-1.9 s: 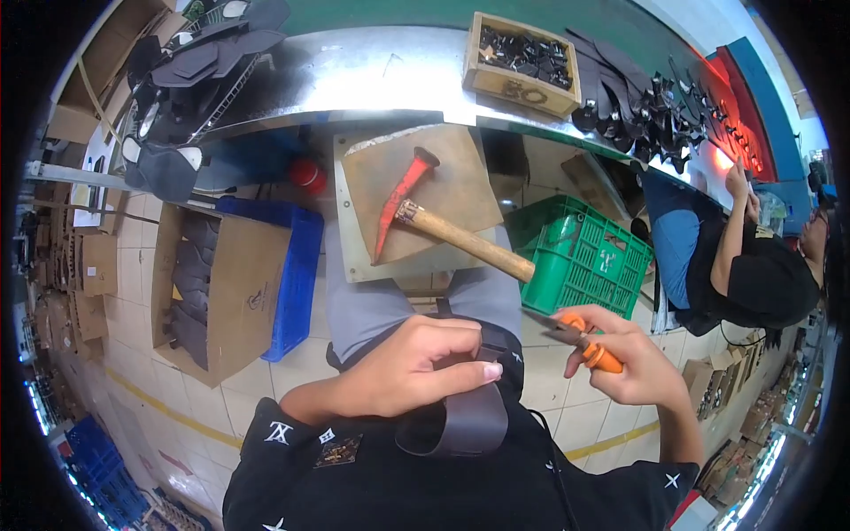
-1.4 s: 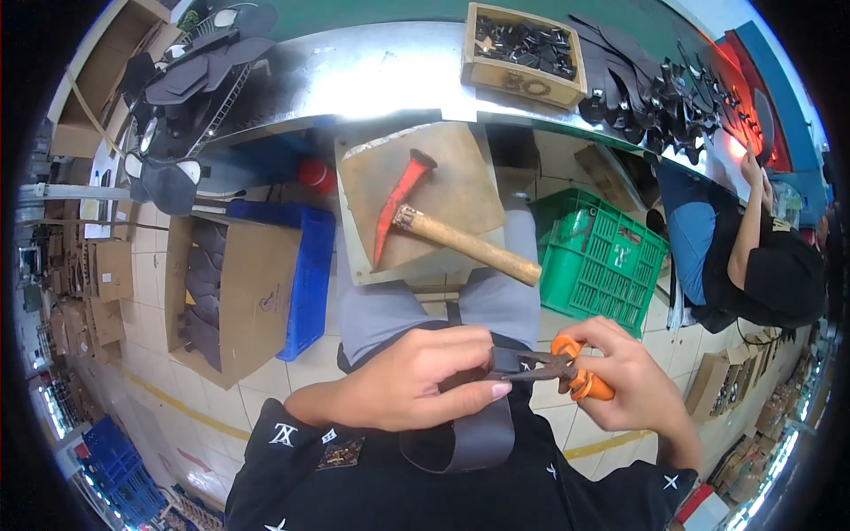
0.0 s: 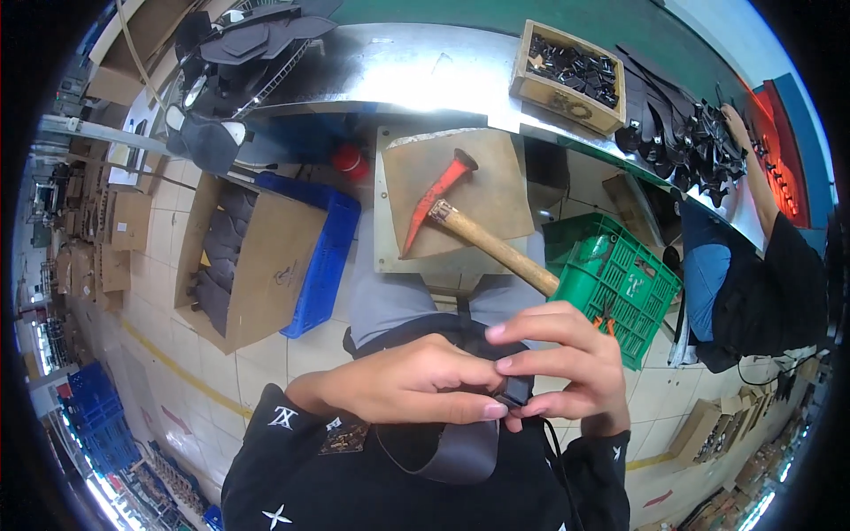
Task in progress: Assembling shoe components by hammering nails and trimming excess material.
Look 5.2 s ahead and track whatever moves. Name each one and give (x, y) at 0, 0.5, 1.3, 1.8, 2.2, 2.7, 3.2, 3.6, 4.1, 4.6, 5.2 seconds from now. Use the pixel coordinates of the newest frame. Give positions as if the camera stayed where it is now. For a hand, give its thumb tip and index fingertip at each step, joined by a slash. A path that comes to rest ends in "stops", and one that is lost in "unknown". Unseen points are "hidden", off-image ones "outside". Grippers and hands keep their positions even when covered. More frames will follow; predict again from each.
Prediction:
red-headed hammer with wooden handle: (471, 232) (471, 232) (471, 232) (471, 232) (471, 232) (481, 229) (631, 360) (626, 331) (680, 288) (659, 236) (493, 109)
dark high-heel shoe sole: (458, 441) (453, 453) (476, 342) (239, 94) (227, 66) stops
dark high-heel shoe sole: hidden hidden hidden (711, 122) (719, 43) (321, 218) (442, 234) (441, 219) (441, 219) (441, 219) (456, 235)
small black heel tip with pin: hidden hidden hidden hidden hidden hidden hidden hidden (586, 124) (506, 313) (463, 152)
left hand: (497, 409)/(505, 411) (496, 438)/(498, 454) (447, 352)/(505, 308) (207, 44)/(210, 43) (403, 69)/outside (336, 177)/(315, 113) (462, 151)/(440, 101) (531, 61)/(533, 63) (587, 130)/(580, 128) (467, 332)/(461, 297) (466, 170)/(458, 152)
right hand: (514, 414)/(504, 361) (532, 437)/(518, 397) (542, 292)/(534, 266) (706, 104)/(716, 110) (731, 23)/(720, 29) (500, 250)/(525, 192) (609, 350)/(606, 355) (609, 327)/(601, 331) (640, 274)/(643, 253) (519, 324)/(515, 287) (474, 145)/(477, 142)

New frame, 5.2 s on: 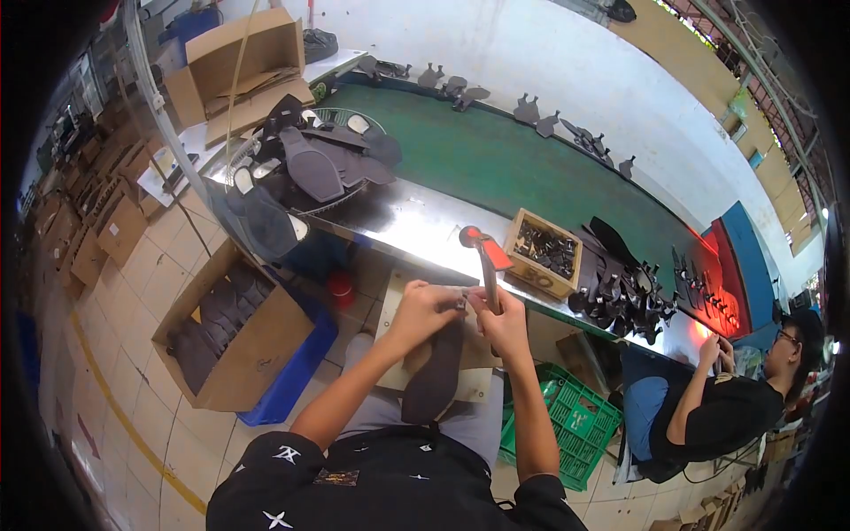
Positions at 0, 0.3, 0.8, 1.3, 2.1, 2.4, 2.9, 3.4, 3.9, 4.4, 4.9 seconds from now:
red-headed hammer with wooden handle: (489, 276) (469, 292) (461, 298) (495, 312) (491, 343) (485, 341) (498, 338) (521, 332) (471, 349) stops
dark high-heel shoe sole: (438, 365) (441, 374) (442, 376) (443, 374) (442, 382) (442, 381) (444, 378) (447, 393) (445, 466) (460, 474) (468, 474)
left hand: (459, 316)/(456, 302) (454, 322)/(457, 306) (455, 327)/(448, 306) (456, 320)/(458, 301) (450, 326)/(455, 312) (448, 326)/(453, 312) (450, 334)/(444, 278) (445, 376)/(449, 364) (470, 430)/(466, 442) (482, 437)/(487, 465) (490, 441)/(491, 466)
right hand: (471, 299)/(472, 297) (463, 311)/(467, 301) (460, 314)/(464, 300) (485, 345)/(491, 324) (487, 372)/(496, 344) (481, 370)/(492, 341) (499, 358)/(505, 326) (516, 360)/(525, 330) (492, 411)/(452, 413) (525, 411)/(474, 434) (522, 409)/(482, 434)

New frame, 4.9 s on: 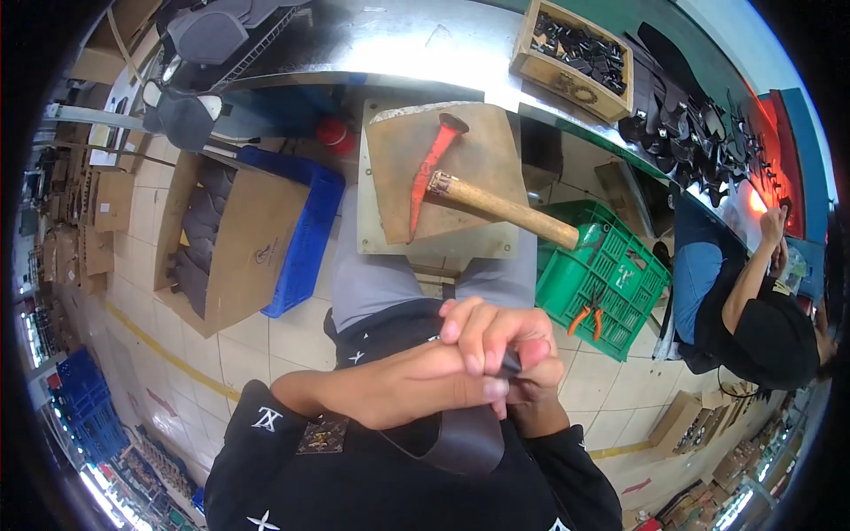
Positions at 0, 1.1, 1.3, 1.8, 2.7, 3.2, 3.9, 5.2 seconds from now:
red-headed hammer with wooden handle: (478, 199) (478, 199) (478, 199) (478, 199) (478, 199) (478, 199) (461, 193) (695, 278)
dark high-heel shoe sole: (465, 431) (519, 430) (533, 435) (594, 414) (599, 279) (618, 262) stops
dark high-heel shoe sole: hidden hidden hidden hidden hidden (736, 142) (388, 238) (450, 219)
left hand: (499, 387)/(503, 408) (531, 383)/(524, 402) (546, 398)/(532, 387) (627, 379)/(610, 372) (610, 304)/(621, 225) (583, 238)/(594, 186) (393, 159)/(391, 93) (623, 63)/(619, 71)
right hand: (554, 347)/(487, 371) (599, 354)/(507, 357) (546, 397)/(513, 350) (642, 385)/(642, 340) (612, 292)/(606, 292) (732, 110)/(742, 124) (503, 238)/(512, 175) (658, 273)/(664, 238)

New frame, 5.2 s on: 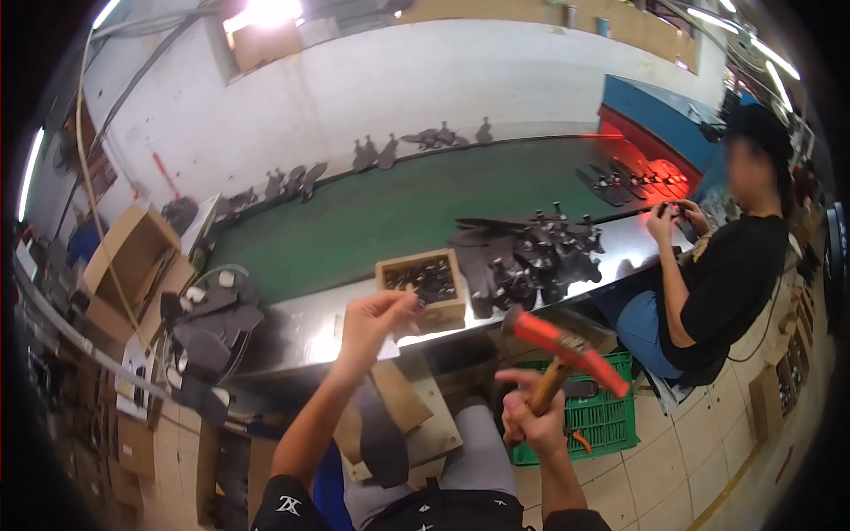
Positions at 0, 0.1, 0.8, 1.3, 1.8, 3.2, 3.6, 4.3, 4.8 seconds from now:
red-headed hammer with wooden handle: (555, 372) (538, 364) (408, 394) (374, 356) (352, 391) (397, 403) (374, 415) (386, 419) (386, 419)
dark high-heel shoe sole: (380, 435) (380, 435) (380, 435) (385, 448) (383, 453) (388, 447) (368, 509) (419, 498) (425, 508)
small black heel tip with pin: (418, 303) (421, 345) (375, 417) (371, 382) hidden hidden hidden hidden hidden
left hand: (407, 300)/(415, 301) (400, 346)/(412, 345) (360, 411)/(344, 393) (376, 395)/(369, 379) (374, 397)/(365, 384) (379, 412)/(376, 395) (365, 489)/(373, 477) (433, 462)/(441, 464) (435, 465)/(441, 469)
right hand: (504, 399)/(500, 374) (486, 385)/(483, 357) (387, 427)/(387, 419) (378, 383)/(378, 369) (387, 392)/(370, 381) (411, 428)/(405, 411) (408, 420)/(398, 400) (555, 448)/(576, 438) (587, 444)/(586, 446)

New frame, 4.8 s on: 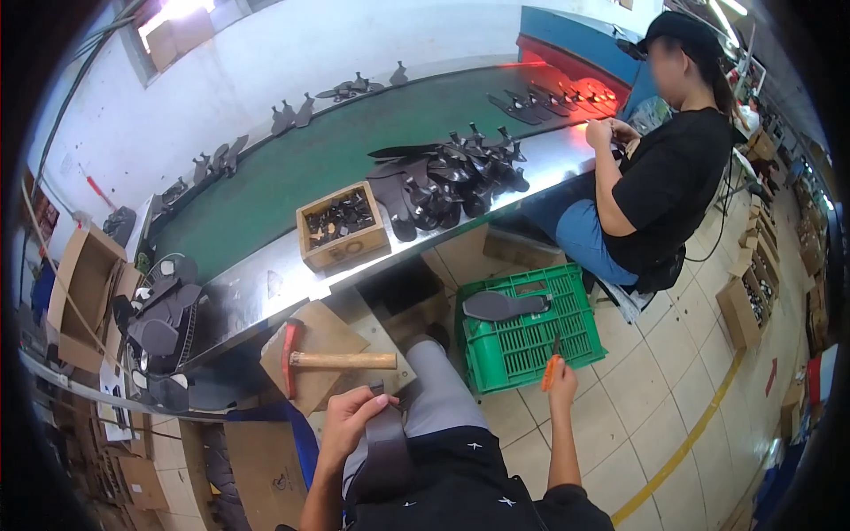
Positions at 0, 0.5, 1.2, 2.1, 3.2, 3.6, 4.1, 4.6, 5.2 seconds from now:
orange-handled pliers: (552, 365) (489, 447) (406, 373) (410, 372) (417, 374) (420, 375) (422, 381) (392, 424) (414, 386)
dark high-heel shoe sole: (385, 449) (392, 453) (372, 447) (374, 450) (377, 453) (379, 452) (378, 452) (347, 452) (367, 454)
left hand: (383, 398)/(392, 403) (387, 409)/(394, 413) (356, 410)/(354, 415) (356, 412)/(353, 418) (359, 416)/(354, 422) (361, 416)/(359, 420) (358, 412)/(355, 417) (337, 414)/(349, 415) (349, 411)/(346, 416)
right hand: (551, 362)/(552, 365) (511, 468)/(467, 478) (437, 390)/(414, 376) (437, 388)/(410, 374) (448, 389)/(421, 374) (447, 393)/(424, 379) (437, 401)/(434, 388) (421, 457)/(436, 456) (423, 415)/(416, 404)

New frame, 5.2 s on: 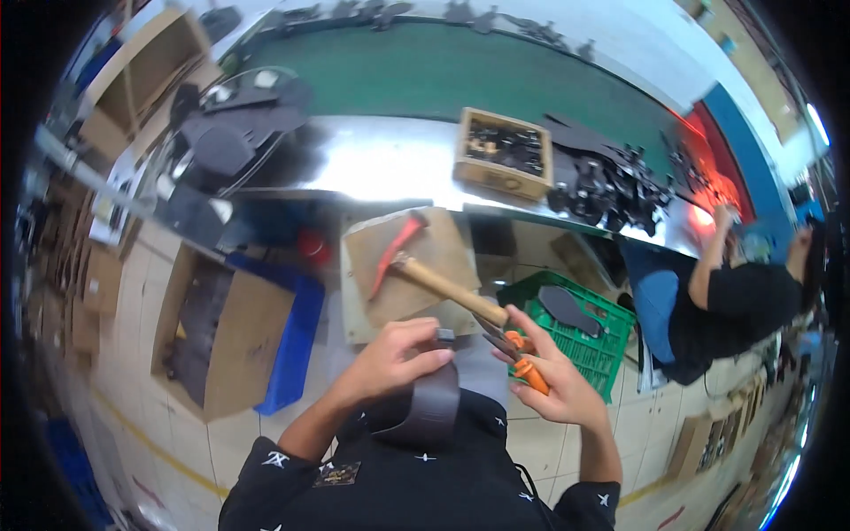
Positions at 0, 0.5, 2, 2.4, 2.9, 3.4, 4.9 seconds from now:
red-headed hammer with wooden handle: (432, 280) (432, 280) (432, 280) (432, 280) (432, 280) (432, 280) (554, 341)
orange-handled pliers: (519, 358) (507, 339) (500, 349) (569, 326) (583, 360) (583, 373) (583, 373)
dark high-heel shoe sole: (430, 401) (438, 402) (430, 406) (429, 431) (311, 198) (268, 112) (244, 119)
dark high-heel shoe sole: hidden hidden hidden hidden hidden (626, 170) (392, 308)
left hand: (446, 353)/(430, 352) (455, 357)/(432, 355) (446, 359)/(435, 367) (445, 389)/(432, 395) (244, 137)/(256, 142) (289, 104)/(287, 84) (506, 153)/(505, 151)
right hand: (516, 391)/(513, 377) (539, 368)/(515, 355) (525, 376)/(512, 370) (561, 337)/(563, 332) (575, 364)/(589, 364) (622, 161)/(637, 160) (533, 332)/(529, 347)

